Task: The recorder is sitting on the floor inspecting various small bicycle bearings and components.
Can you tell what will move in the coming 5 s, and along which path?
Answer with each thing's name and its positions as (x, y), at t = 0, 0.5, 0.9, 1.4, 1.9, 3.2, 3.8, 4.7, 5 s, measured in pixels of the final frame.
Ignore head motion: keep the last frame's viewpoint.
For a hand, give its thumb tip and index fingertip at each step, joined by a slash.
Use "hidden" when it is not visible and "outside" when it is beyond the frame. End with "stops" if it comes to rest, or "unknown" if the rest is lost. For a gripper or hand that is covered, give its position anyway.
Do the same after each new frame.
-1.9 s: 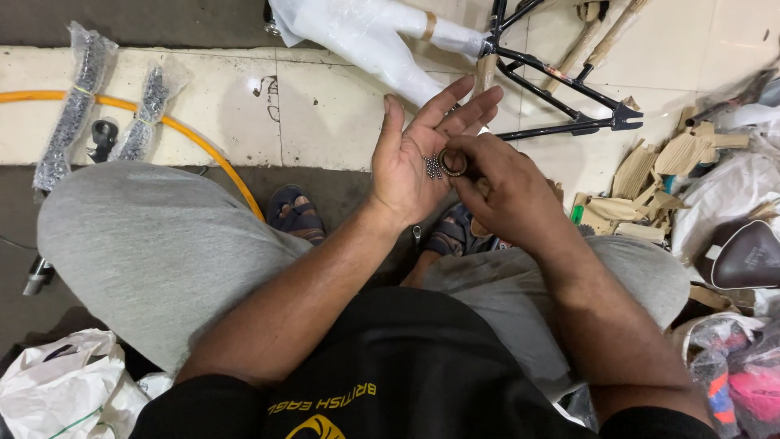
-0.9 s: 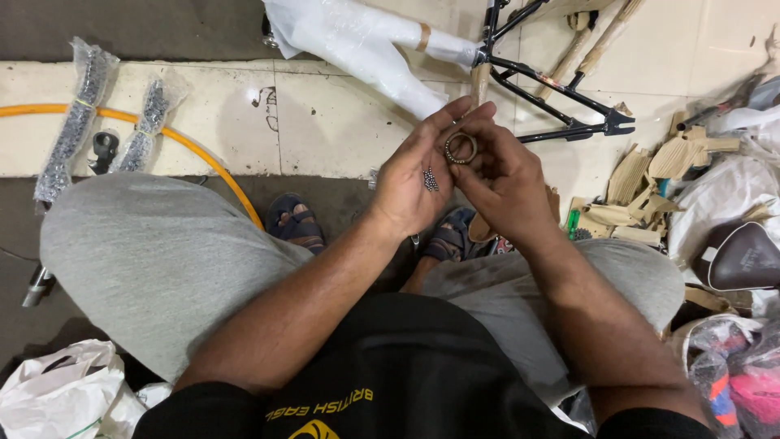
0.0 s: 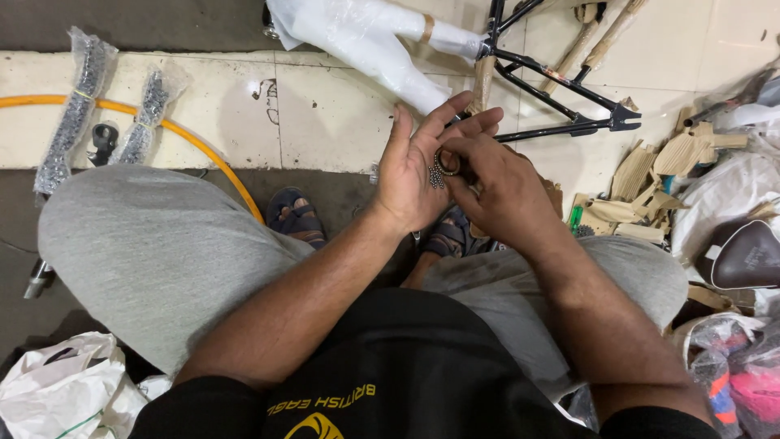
metal bearing race ring: (447, 161) (454, 159) (450, 166) (453, 162) (464, 144) (479, 147) (478, 146) (482, 137) (490, 154)
bunch of small steel bearing balls: (435, 176) (433, 176) (431, 171) (432, 172) (434, 182) (440, 192) (443, 193) (434, 186) (426, 171)
left hand: (391, 108)/(470, 95) (386, 107)/(475, 101) (377, 106)/(467, 92) (387, 106)/(469, 98) (446, 132)/(470, 103) (451, 142)/(478, 148) (446, 139)/(477, 150) (425, 128)/(468, 138) (376, 101)/(459, 99)
right hand: (448, 179)/(451, 148) (449, 173)/(452, 141) (450, 182)/(450, 152) (453, 183)/(453, 141) (457, 165)/(471, 124) (477, 171)/(483, 126) (472, 168)/(479, 122) (475, 160)/(489, 117) (487, 181)/(488, 136)

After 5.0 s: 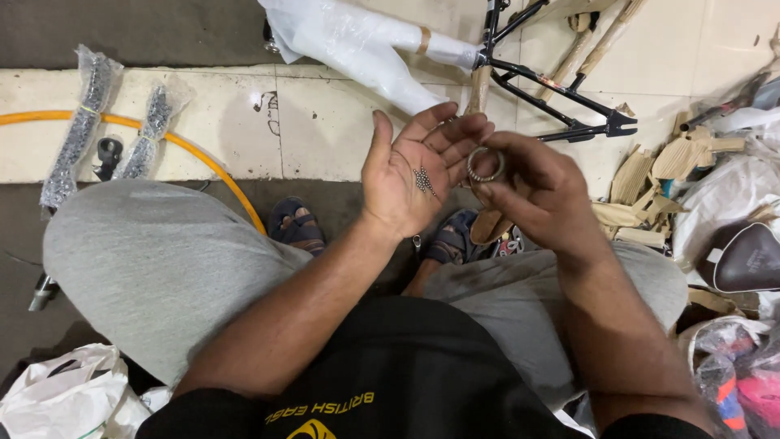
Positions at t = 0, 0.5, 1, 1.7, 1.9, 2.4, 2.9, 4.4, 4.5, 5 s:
metal bearing race ring: (485, 163) (449, 189) (457, 176) (449, 176) (447, 178) (447, 176) (446, 177) (450, 177) (450, 180) (447, 185)
left hand: (373, 113)/(455, 110) (359, 109)/(449, 94) (361, 111)/(453, 93) (368, 116)/(459, 99) (370, 116)/(460, 97) (369, 117)/(460, 98) (377, 118)/(464, 104) (372, 114)/(451, 92) stops
right hand: (483, 190)/(482, 146) (453, 213)/(444, 172) (460, 202)/(455, 158) (453, 194)/(446, 159) (454, 196)/(444, 163) (450, 193)/(447, 164) (450, 195)/(445, 164) (456, 201)/(448, 160) (456, 202)/(448, 163) (449, 206)/(444, 168)

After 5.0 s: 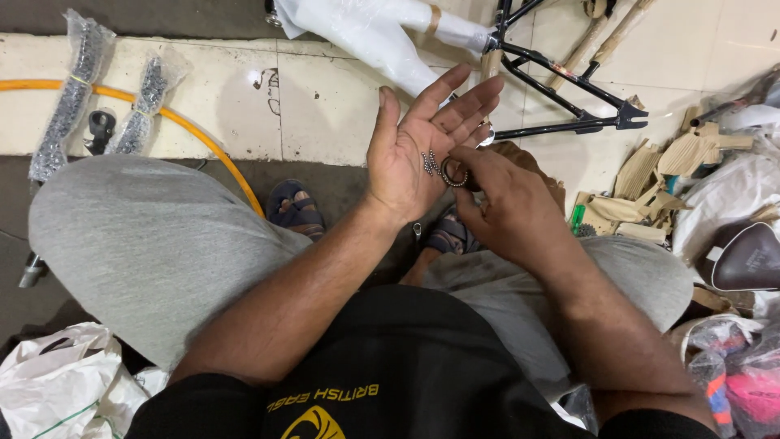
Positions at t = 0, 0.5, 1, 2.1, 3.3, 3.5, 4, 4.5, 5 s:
metal bearing race ring: (455, 171) (448, 176) (454, 175) (461, 142) (478, 137) (483, 133) (475, 163) (466, 155) (449, 163)
bunch of small steel bearing balls: (429, 162) (433, 169) (435, 172) (435, 177) (440, 182) (432, 177) (429, 165) stops
left hand: (380, 90)/(466, 74) (394, 98)/(476, 86) (397, 99)/(479, 92) (446, 121)/(473, 98) (451, 130)/(472, 129) (435, 119)/(466, 124) (388, 95)/(472, 89) (376, 93)/(465, 81) (382, 98)/(468, 80)
right hand: (456, 193)/(453, 153) (452, 202)/(445, 160) (463, 193)/(448, 155) (456, 164)/(464, 120) (478, 155)/(482, 111) (480, 153)/(489, 112) (483, 184)/(469, 140) (464, 181)/(462, 134) (447, 186)/(449, 146)

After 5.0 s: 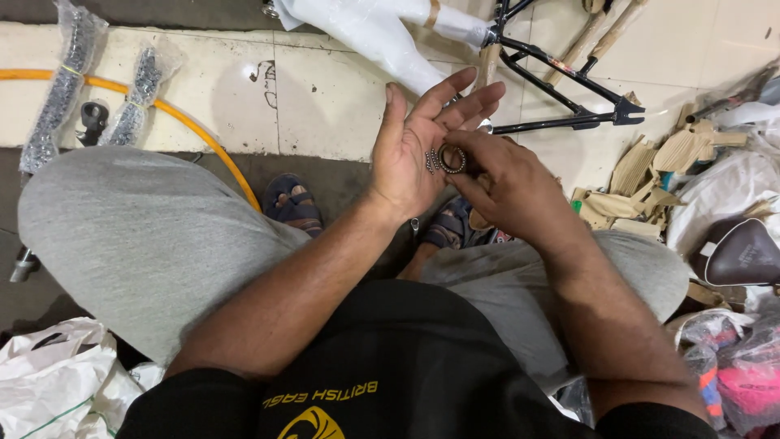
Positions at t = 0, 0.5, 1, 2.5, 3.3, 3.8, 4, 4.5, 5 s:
metal bearing race ring: (451, 157) (448, 156) (463, 132) (471, 128) (464, 133) (463, 157) (462, 151) (452, 155) (446, 158)
left hand: (383, 90)/(471, 73) (396, 92)/(477, 81) (440, 114)/(475, 86) (453, 119)/(479, 86) (438, 112)/(472, 88) (383, 84)/(471, 68) (375, 84)/(467, 65) stops
right hand: (449, 180)/(450, 140) (447, 179)/(449, 135) (454, 156)/(465, 110) (454, 151)/(475, 105) (453, 154)/(471, 110) (471, 187)/(460, 127) (465, 177)/(463, 130) (454, 175)/(458, 136) (444, 175)/(451, 147)

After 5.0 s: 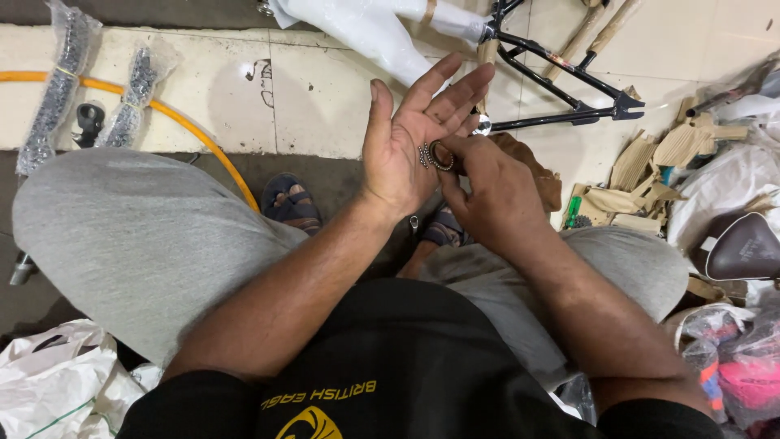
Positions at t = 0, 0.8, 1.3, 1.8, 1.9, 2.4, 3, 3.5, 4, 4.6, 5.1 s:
metal bearing race ring: (441, 155) (445, 152) (463, 125) (460, 129) (458, 130) (453, 154) (453, 153) (446, 158) (446, 156) (464, 125) (474, 121)
bunch of small steel bearing balls: (424, 155) (425, 156) (431, 171) (430, 168) (430, 168) (428, 162) (425, 156) (424, 157) (425, 155) (430, 166) (425, 164)
left hand: (370, 85)/(458, 65) (370, 84)/(462, 63) (439, 114)/(473, 85) (438, 111)/(471, 86) (442, 115)/(470, 86) (390, 89)/(470, 71) (373, 84)/(460, 65) (377, 86)/(461, 69) (375, 85)/(460, 69) (441, 112)/(470, 80) (429, 104)/(469, 90)
right hand: (439, 172)/(446, 144) (445, 172)/(449, 134) (454, 149)/(474, 110) (454, 152)/(470, 112) (452, 152)/(468, 111) (463, 182)/(451, 132) (453, 170)/(452, 134) (445, 173)/(444, 144) (447, 175)/(445, 136) (456, 149)/(469, 107) (470, 141)/(484, 99)

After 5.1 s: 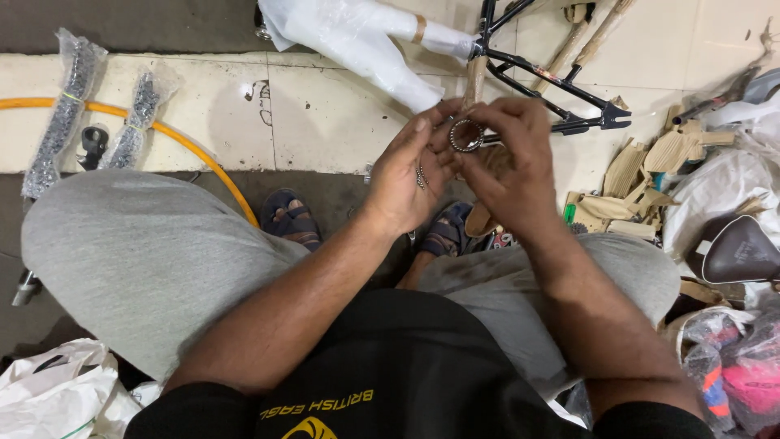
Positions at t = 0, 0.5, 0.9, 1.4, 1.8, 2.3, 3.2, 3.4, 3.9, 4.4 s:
metal bearing race ring: (466, 135) (474, 141) (473, 141) (473, 141) (531, 120) hidden hidden hidden hidden hidden
bunch of small steel bearing balls: (420, 177) (433, 187) (433, 188) (433, 187) (401, 159) (373, 141) (385, 123) (382, 119) (383, 135) (411, 161)
left hand: (422, 120)/(461, 106) (444, 138)/(468, 140) (446, 139)/(468, 141) (437, 132)/(467, 139) (368, 87)/(432, 102) (280, 64)/(381, 22) (291, 53)/(396, 8) (289, 50)/outside (287, 65)/(398, 22) (331, 85)/(433, 48)
right hand: (463, 154)/(474, 115) (472, 162)/(473, 120) (471, 162)/(473, 117) (469, 163)/(473, 118) (502, 145)/(536, 109) (376, 201)/(369, 177) (315, 125)/(335, 104) (317, 102)/(348, 85) (388, 125)/(406, 103) (464, 170)/(462, 124)

